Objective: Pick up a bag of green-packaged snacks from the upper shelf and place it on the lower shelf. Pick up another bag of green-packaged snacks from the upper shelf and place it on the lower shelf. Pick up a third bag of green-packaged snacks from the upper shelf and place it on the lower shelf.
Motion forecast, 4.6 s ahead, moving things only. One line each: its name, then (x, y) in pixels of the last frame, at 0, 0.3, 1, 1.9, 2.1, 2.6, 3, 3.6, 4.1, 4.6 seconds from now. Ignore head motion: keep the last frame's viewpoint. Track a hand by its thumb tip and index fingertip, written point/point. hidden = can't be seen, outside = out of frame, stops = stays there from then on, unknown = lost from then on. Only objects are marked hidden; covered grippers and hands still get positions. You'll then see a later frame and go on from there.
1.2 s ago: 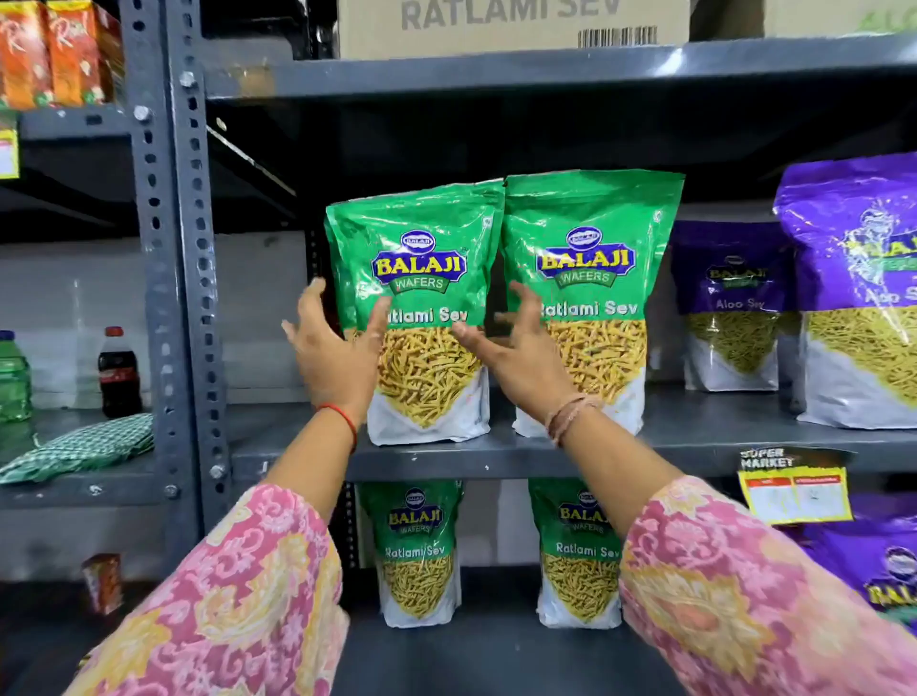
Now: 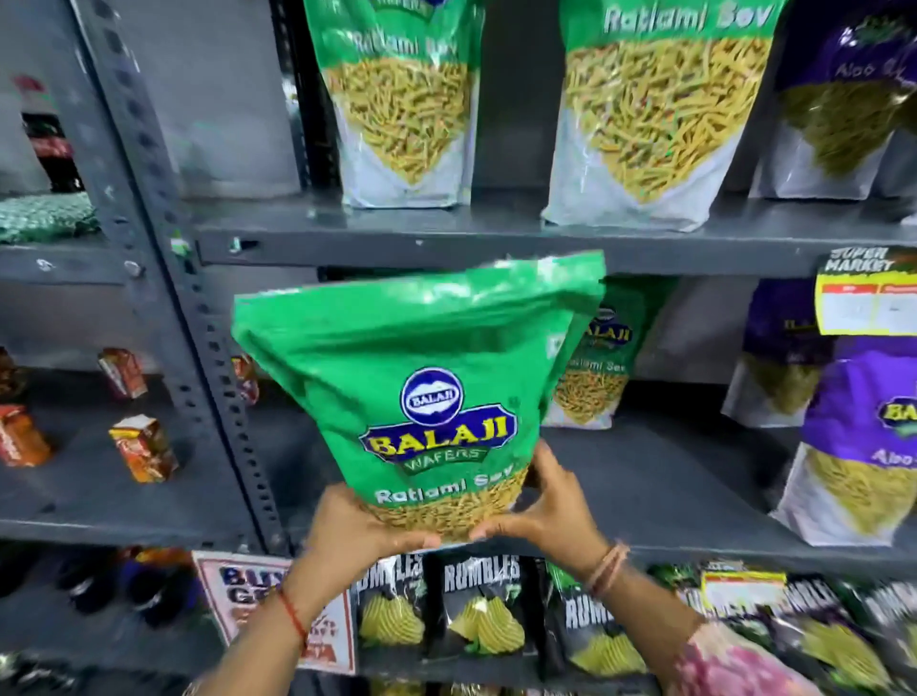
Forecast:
green Balaji Ratlami Sev bag: (433, 409) (456, 388) (434, 382) (496, 374) stops
green Balaji Ratlami Sev bag: (652, 93) (652, 93) (652, 93) (642, 32) outside (622, 402) (578, 401) stops
green Balaji Ratlami Sev bag: (404, 86) (404, 86) (404, 86) (404, 86) (404, 86) (404, 86) (404, 86) (404, 86) (400, 34) outside
left hand: (443, 548)/(415, 506) (446, 493)/(444, 458) (436, 474)/(415, 423) (615, 162)/(610, 121) (635, 151)/(638, 92) (607, 513)/(560, 444) (559, 475)/(543, 431) (536, 333)/(526, 333) (412, 141)/(360, 120) (359, 146)/(347, 88)
right hand: (471, 539)/(492, 434) (466, 489)/(494, 430) (448, 466)/(487, 407) (653, 137)/(677, 113) (675, 133)/(726, 95) (620, 508)/(647, 453) (577, 475)/(604, 440) (532, 335)/(603, 276) (410, 138)/(473, 131) (382, 128)/(428, 104)

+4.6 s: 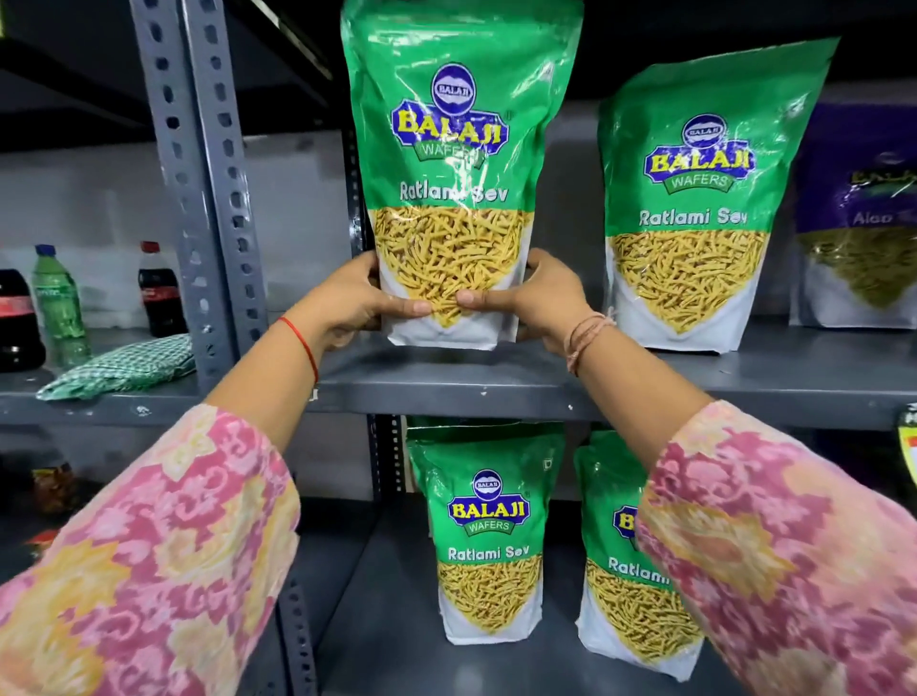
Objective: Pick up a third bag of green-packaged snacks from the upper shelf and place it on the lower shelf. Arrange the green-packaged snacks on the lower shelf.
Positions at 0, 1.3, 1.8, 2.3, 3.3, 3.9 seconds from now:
green Balaji Ratlami Sev bag: (487, 531) (487, 531) (487, 531) (487, 531) (441, 536) (435, 546)
green Balaji Ratlami Sev bag: (451, 175) (423, 214) (423, 214) (423, 214) hidden hidden
green Balaji Ratlami Sev bag: (693, 204) (690, 204) (754, 190) (775, 210) hidden hidden
left hand: (428, 308)/(419, 262) (648, 322)/(638, 302) (714, 333)/(662, 277) (669, 334)/(616, 270) (420, 655)/(408, 596) outside
right hand: (452, 298)/(488, 272) (697, 313)/(693, 295) (771, 325)/(784, 312) (782, 335)/(893, 280) (459, 661)/(471, 618) outside/(646, 664)

